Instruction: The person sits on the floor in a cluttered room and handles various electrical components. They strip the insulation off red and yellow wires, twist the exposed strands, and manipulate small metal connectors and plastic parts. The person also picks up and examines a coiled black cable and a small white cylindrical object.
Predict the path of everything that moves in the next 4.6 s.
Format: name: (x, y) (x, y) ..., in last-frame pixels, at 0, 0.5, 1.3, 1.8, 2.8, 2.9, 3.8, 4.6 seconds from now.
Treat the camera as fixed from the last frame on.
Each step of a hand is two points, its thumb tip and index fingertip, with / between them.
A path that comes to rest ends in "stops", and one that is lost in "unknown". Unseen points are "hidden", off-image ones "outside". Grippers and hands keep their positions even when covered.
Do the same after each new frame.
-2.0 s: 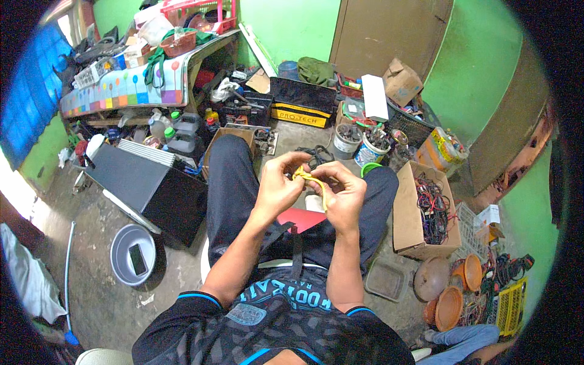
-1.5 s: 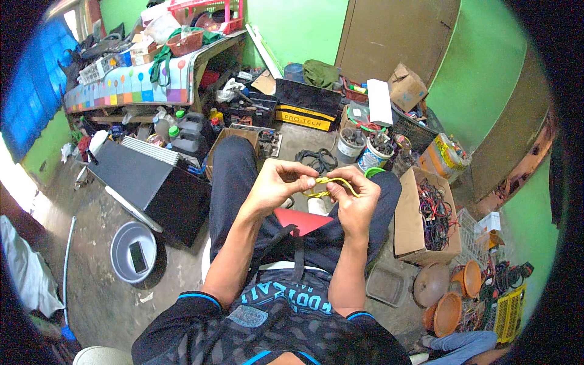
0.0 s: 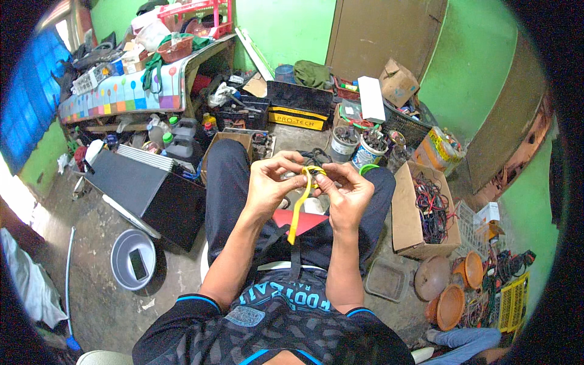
yellow wire: (308, 177) (323, 171) (329, 168) (327, 170) (303, 165) (300, 171) (299, 174) (319, 171)
left hand: (308, 181)/(304, 171) (312, 182)/(310, 165) (294, 160)/(295, 151) (305, 167)/(308, 170) (300, 169)/(297, 163) (296, 163)/(292, 157) (308, 178)/(305, 167) (306, 172)/(308, 164)
right hand: (319, 175)/(323, 167) (323, 175)/(329, 170) (342, 170)/(347, 162) (339, 169)/(346, 165) (314, 172)/(320, 164) (309, 178)/(314, 168) (313, 178)/(315, 173) (322, 170)/(328, 163)

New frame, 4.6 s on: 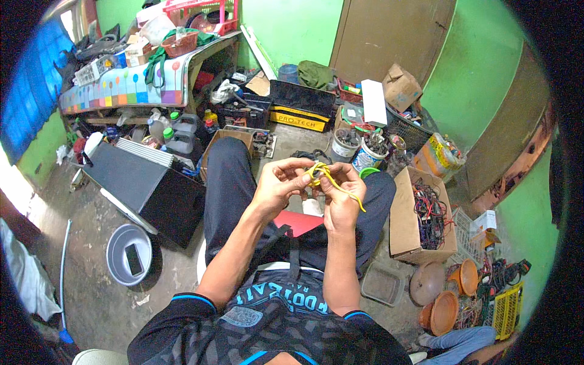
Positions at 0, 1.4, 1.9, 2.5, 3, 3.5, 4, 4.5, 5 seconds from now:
yellow wire: (321, 173) (306, 173) (318, 172) (307, 169) (313, 172) (304, 170) (296, 173) (302, 186) (302, 181)
left hand: (308, 174)/(310, 166) (293, 162)/(291, 159) (301, 169)/(298, 163) (302, 168)/(300, 163) (311, 176)/(308, 170) (310, 178)/(304, 167) (292, 163)/(290, 154) (295, 173)/(302, 166) (276, 157)/(276, 169)
right hand: (324, 172)/(331, 166) (319, 177)/(314, 172) (334, 169)/(326, 170) (321, 174)/(318, 171) (325, 174)/(335, 170) (317, 178)/(322, 169) (312, 194)/(312, 187) (315, 195)/(312, 188) (318, 191)/(315, 183)

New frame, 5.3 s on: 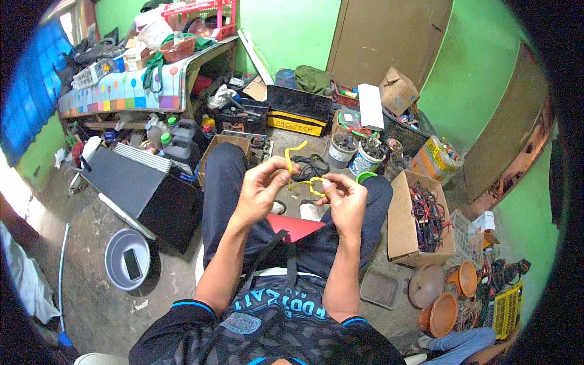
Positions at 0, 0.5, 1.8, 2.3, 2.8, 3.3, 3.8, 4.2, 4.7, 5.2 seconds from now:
yellow wire: (308, 182) (311, 182) (323, 179) (321, 179) (326, 176) (317, 173) (311, 179) (310, 187) (320, 190) (316, 185)
left hand: (289, 170)/(295, 169) (305, 184)/(305, 178) (303, 179)/(300, 169) (305, 180)/(298, 163) (286, 177)/(281, 171) (310, 204)/(306, 205) (300, 179)/(300, 175) (305, 181)/(304, 172) (306, 190)/(307, 184) (287, 181)/(294, 172)
right hand: (326, 180)/(323, 178) (319, 181)/(319, 174) (320, 181)/(343, 163) (317, 182)/(335, 169) (346, 174)/(352, 174) (332, 178)/(336, 174) (329, 182)/(334, 179) (316, 191)/(325, 187) (327, 185)/(336, 184) (331, 181)/(339, 181)

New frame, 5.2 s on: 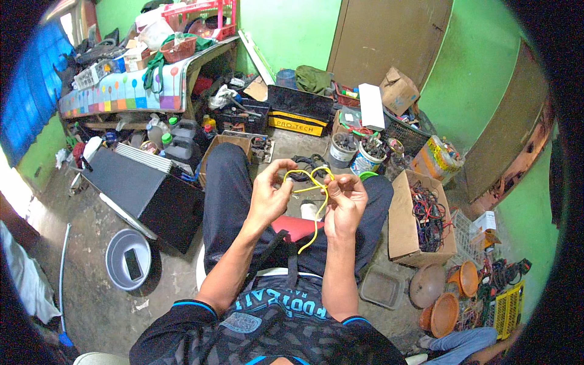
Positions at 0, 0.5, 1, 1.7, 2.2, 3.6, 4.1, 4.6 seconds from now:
yellow wire: (317, 184) (310, 171) (304, 163) (305, 195) (303, 182) (304, 187) (303, 191) (309, 186)
left hand: (288, 181)/(295, 172) (287, 169)/(283, 175) (291, 181)/(272, 146) (300, 184)/(299, 179) (291, 172)/(292, 168) (295, 176)/(294, 179) (289, 171)/(292, 170) (268, 165)/(272, 167)
right hand: (332, 181)/(340, 181) (340, 179)/(348, 179) (346, 174)/(350, 173) (306, 192)/(313, 173) (316, 181)/(306, 180) (309, 192)/(313, 187) (309, 190)/(313, 187) (321, 184)/(324, 184)

